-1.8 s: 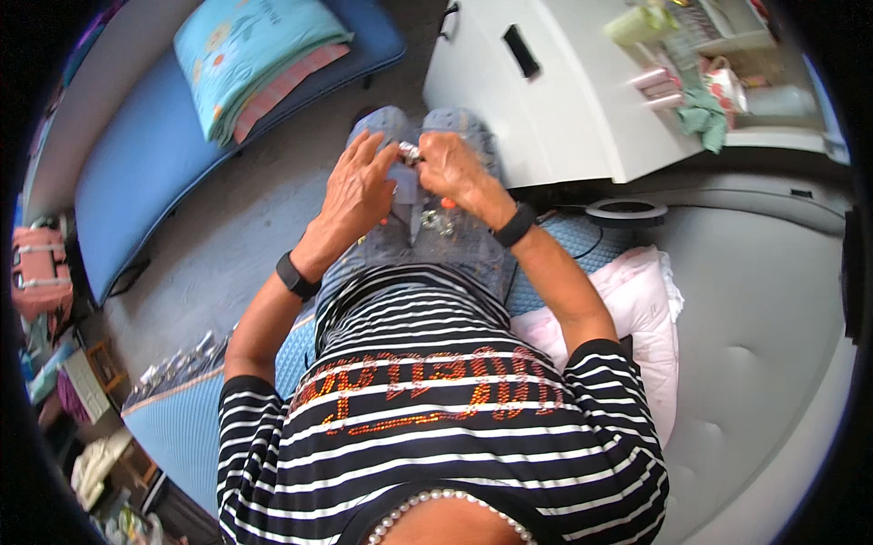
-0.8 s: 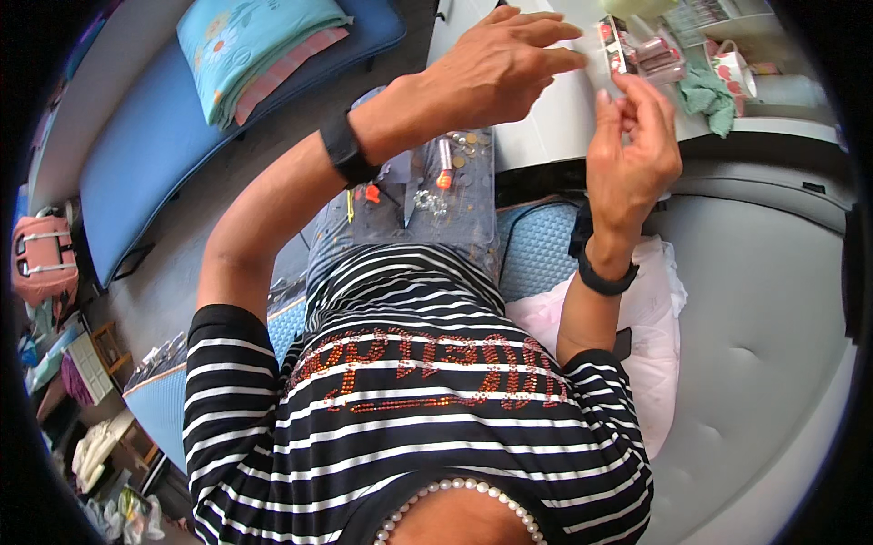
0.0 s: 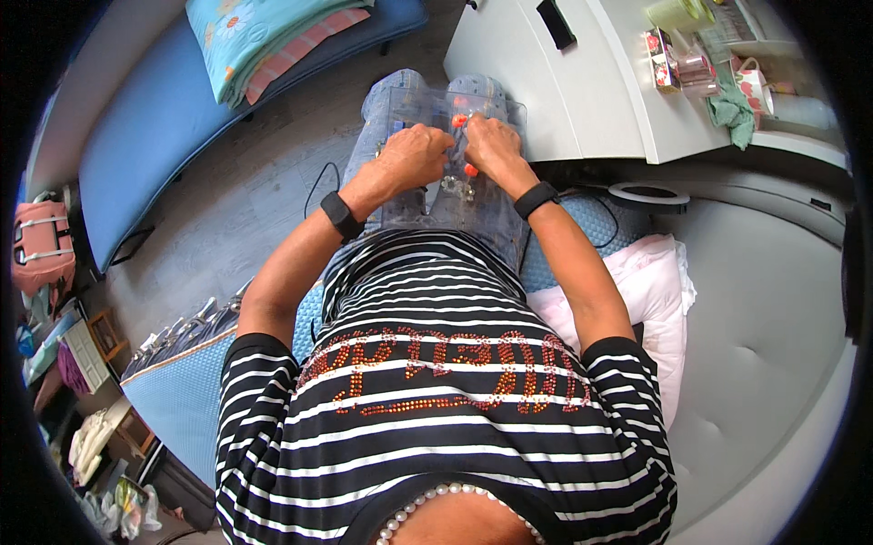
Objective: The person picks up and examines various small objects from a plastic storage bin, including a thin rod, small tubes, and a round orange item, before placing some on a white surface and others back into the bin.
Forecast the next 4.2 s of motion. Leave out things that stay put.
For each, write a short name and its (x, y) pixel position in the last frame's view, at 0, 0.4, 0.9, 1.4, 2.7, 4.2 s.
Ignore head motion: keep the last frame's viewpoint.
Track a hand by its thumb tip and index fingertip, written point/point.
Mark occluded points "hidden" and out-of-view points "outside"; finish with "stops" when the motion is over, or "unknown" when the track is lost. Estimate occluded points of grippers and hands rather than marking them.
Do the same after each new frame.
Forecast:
slim pink cosmetic tube: (500, 123) (504, 115) (688, 114) (694, 89) stops
left hand: (437, 158)/(448, 146) (476, 134)/(498, 87) (603, 143)/(656, 110) (598, 137)/(646, 108) (410, 172)/(427, 160) (578, 166)/(640, 116)
right hand: (470, 140)/(477, 133) (508, 122)/(494, 105) (682, 127)/(691, 127) (697, 100)/(709, 89) (482, 131)/(483, 129) (665, 131)/(659, 117)

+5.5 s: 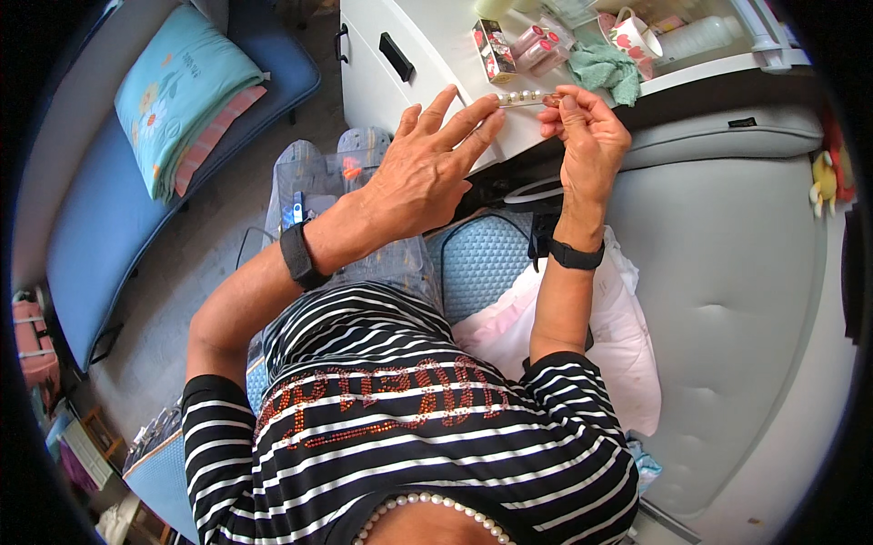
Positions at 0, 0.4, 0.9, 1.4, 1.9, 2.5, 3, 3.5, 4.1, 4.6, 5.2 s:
small round orange figurine: (351, 169) (351, 169) (351, 169) hidden hidden (360, 188) (355, 188) (353, 196) (342, 213) (330, 214) (338, 222)
left hand: (453, 178)/(502, 116) (403, 221)/(434, 179) (283, 232)/(272, 194) (288, 238)/(272, 197) (288, 236)/(272, 199) (289, 236)/(273, 198) (289, 237)/(273, 198) (289, 235)/(274, 198) (288, 237)/(273, 199) (319, 234)/(322, 207) (331, 233)/(334, 220)
right hand: (564, 94)/(556, 87) (554, 98)/(556, 87) (403, 198)/(400, 191) (341, 180)/(336, 176) (354, 191)/(349, 189) (358, 185)/(346, 180) (358, 181)/(340, 176) (364, 188)/(338, 183) (346, 206)/(334, 194) (334, 220)/(326, 198) (340, 214)/(337, 210)

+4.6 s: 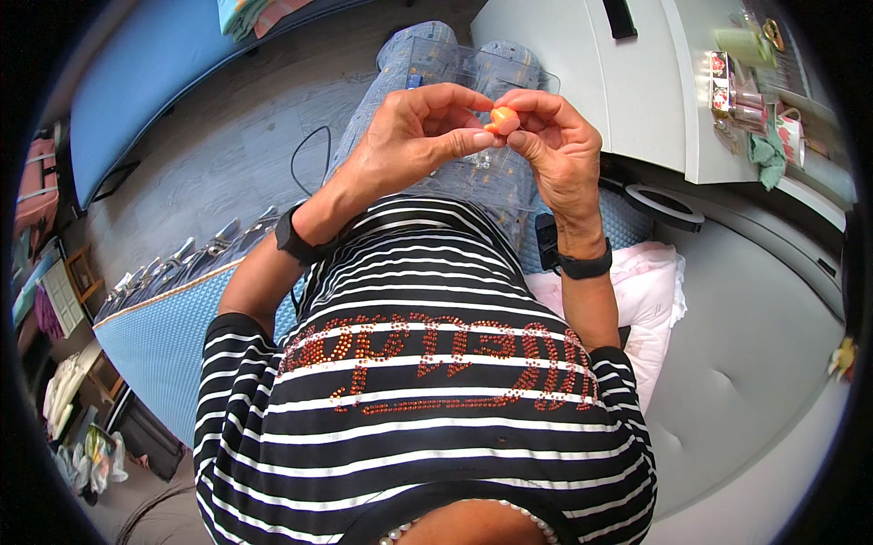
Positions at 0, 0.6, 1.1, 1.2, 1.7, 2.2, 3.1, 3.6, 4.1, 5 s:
small round orange figurine: (503, 121) (504, 133) (500, 134) (498, 134) (539, 132) (718, 144) (723, 150) stops
small round orange figurine: (490, 135) (490, 135) (490, 135) (490, 135) (490, 135) (490, 135) (503, 130) (531, 118) (527, 129) (463, 137)
left hand: (487, 138)/(492, 108) (495, 142)/(496, 128) (485, 133)/(489, 126) (483, 128)/(486, 125) (526, 120)/(527, 117) (500, 112)/(514, 97) (484, 138)/(490, 114) (507, 125)/(512, 106) (520, 131)/(517, 119) (462, 136)/(462, 126)
right hand: (511, 132)/(508, 102) (515, 128)/(508, 121) (524, 122)/(498, 121) (523, 120)/(497, 119) (547, 138)/(540, 116) (724, 157)/(733, 148) (505, 139)/(503, 128) (543, 120)/(535, 104) (538, 132)/(541, 102) (631, 155)/(655, 136)

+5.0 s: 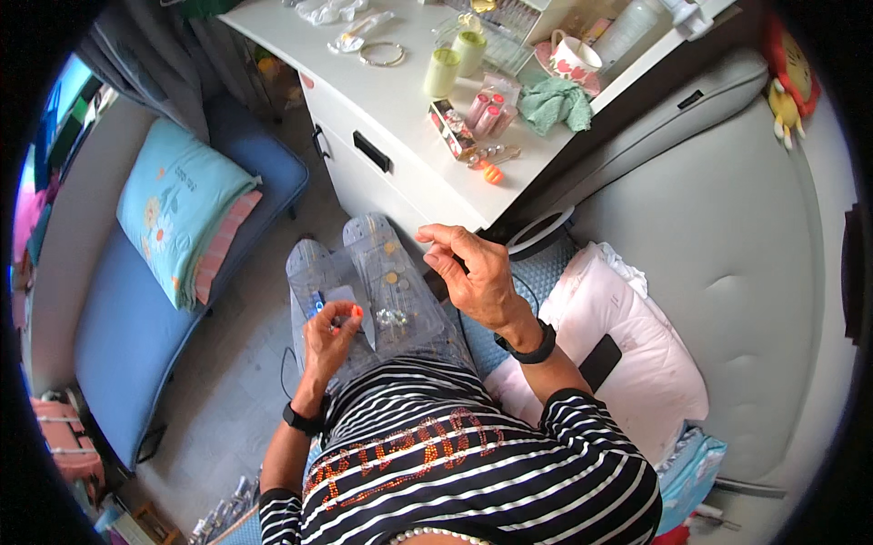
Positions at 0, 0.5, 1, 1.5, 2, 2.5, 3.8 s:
small round orange figurine: (356, 312) (362, 304) (357, 305) (355, 320) (344, 309) (340, 307) (381, 309)
white tissue: (331, 10) (331, 10) (331, 10) (294, 3) outside hidden (386, 290)
left hand: (356, 312)/(353, 304) (358, 313)/(354, 304) (358, 315)/(353, 304) (360, 322)/(352, 311) (357, 318)/(346, 305) (350, 312)/(342, 302) (386, 318)/(374, 300)
right hand: (430, 251)/(426, 227) (572, 120)/(571, 97) (534, 102)/(526, 82) outside outside unknown

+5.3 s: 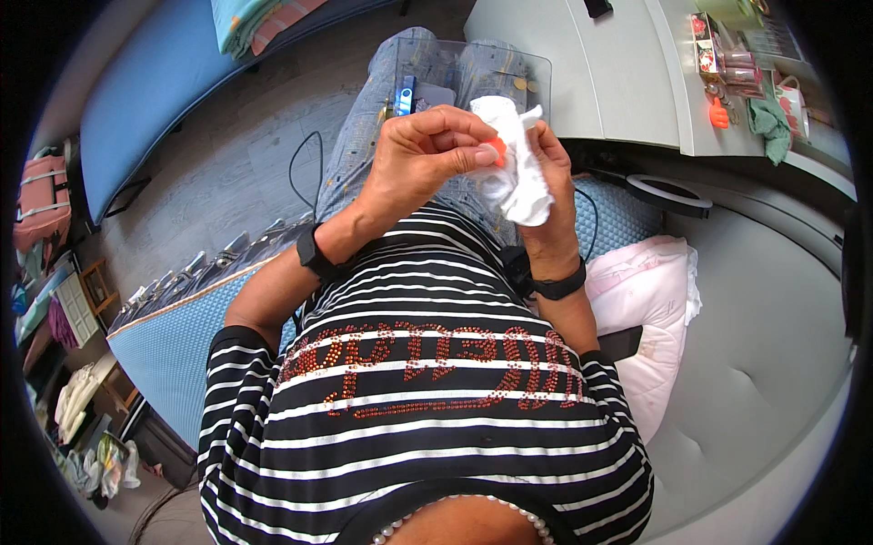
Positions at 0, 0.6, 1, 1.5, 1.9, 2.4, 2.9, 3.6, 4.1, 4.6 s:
small round orange figurine: (495, 151) (480, 137) (470, 127) (473, 117) (475, 109) (478, 99) (564, 31) outside outside outside
white tissue: (511, 161) (485, 165) (507, 158) (476, 159) (479, 169) (541, 154) (513, 132) (584, 160) (593, 193) (590, 220)
left hand: (488, 161)/(492, 122) (469, 154)/(487, 122) (470, 136)/(480, 108) (469, 138)/(475, 136) (469, 151)/(469, 139) (466, 91)/(487, 91) (510, 103)/(519, 107) outside (695, 78)/(725, 74) (709, 123)/(730, 126)
right hand: (532, 129)/(511, 133) (494, 128)/(489, 141) (527, 125)/(511, 119) (478, 143)/(490, 135) (480, 136)/(487, 135) (570, 123)/(547, 133) (520, 107)/(533, 102) (613, 124)/(593, 123) (613, 147)/(595, 141) (612, 180)/(592, 167)

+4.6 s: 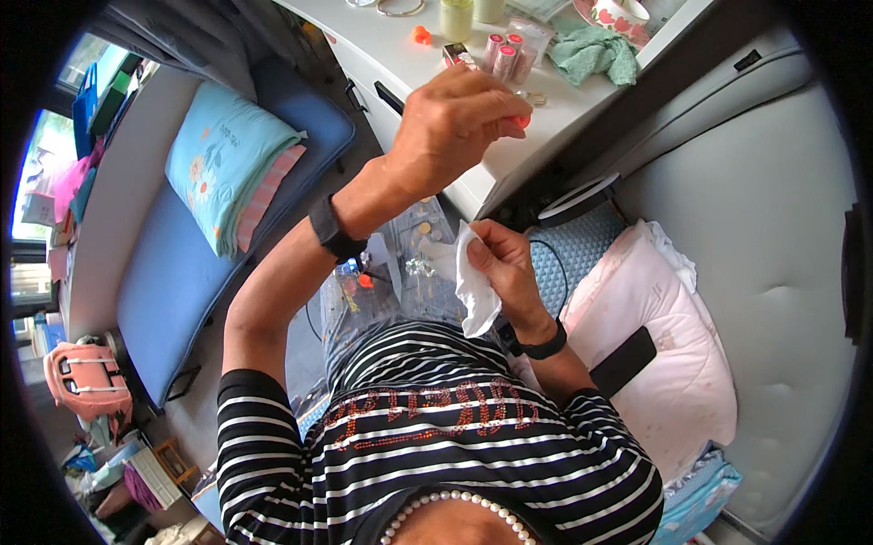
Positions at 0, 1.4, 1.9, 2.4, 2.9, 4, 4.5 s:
small round orange figurine: (520, 120) (380, 253) (381, 258) (382, 264) (378, 266) (383, 272) (375, 265)
white tissue: (475, 282) (409, 241) (397, 265) (441, 256) (423, 272) (411, 294) (408, 277)
left hand: (507, 131)/(522, 115) (371, 256)/(378, 247) (379, 260)/(384, 251) (372, 263)/(384, 257) (384, 273)/(372, 248) (388, 281)/(367, 250) (375, 279)/(372, 254)
right hand: (469, 242)/(456, 242) (416, 210)/(404, 221) (393, 249)/(401, 242) (449, 215)/(435, 231) (422, 236)/(418, 240) (398, 262)/(405, 264) (403, 256)/(411, 242)

